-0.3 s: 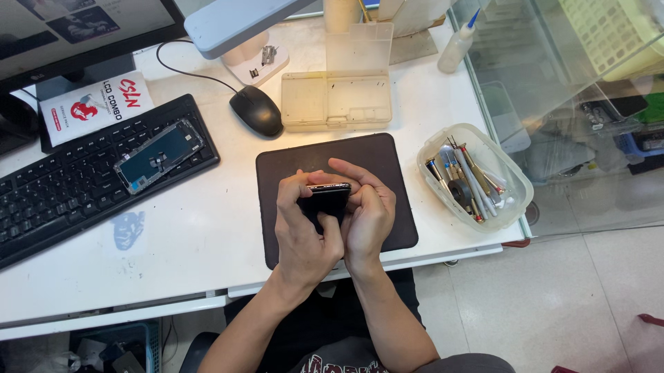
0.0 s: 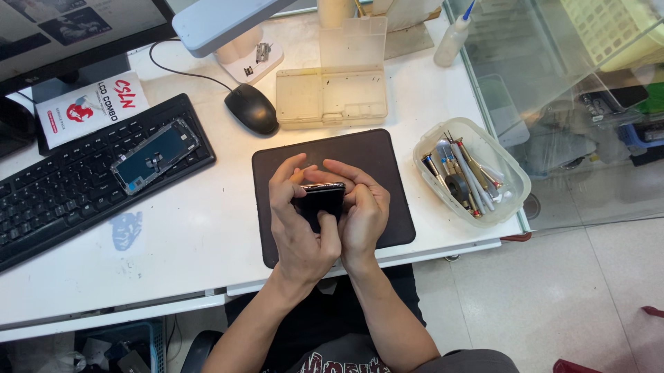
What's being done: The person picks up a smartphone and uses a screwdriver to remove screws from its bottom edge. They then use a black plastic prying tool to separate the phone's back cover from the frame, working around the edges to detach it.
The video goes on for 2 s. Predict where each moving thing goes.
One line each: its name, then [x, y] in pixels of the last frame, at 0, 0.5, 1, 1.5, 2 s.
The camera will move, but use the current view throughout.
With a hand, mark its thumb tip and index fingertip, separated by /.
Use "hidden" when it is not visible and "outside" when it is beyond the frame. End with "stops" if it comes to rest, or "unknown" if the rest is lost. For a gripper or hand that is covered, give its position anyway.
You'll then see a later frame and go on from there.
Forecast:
left hand: [319, 205]/[299, 180] [319, 200]/[300, 178] [319, 206]/[315, 192] [328, 208]/[327, 190] [338, 190]/[329, 173]
right hand: [351, 191]/[327, 165] [348, 199]/[330, 165] [356, 204]/[326, 163] [352, 204]/[328, 159] [347, 194]/[327, 157]

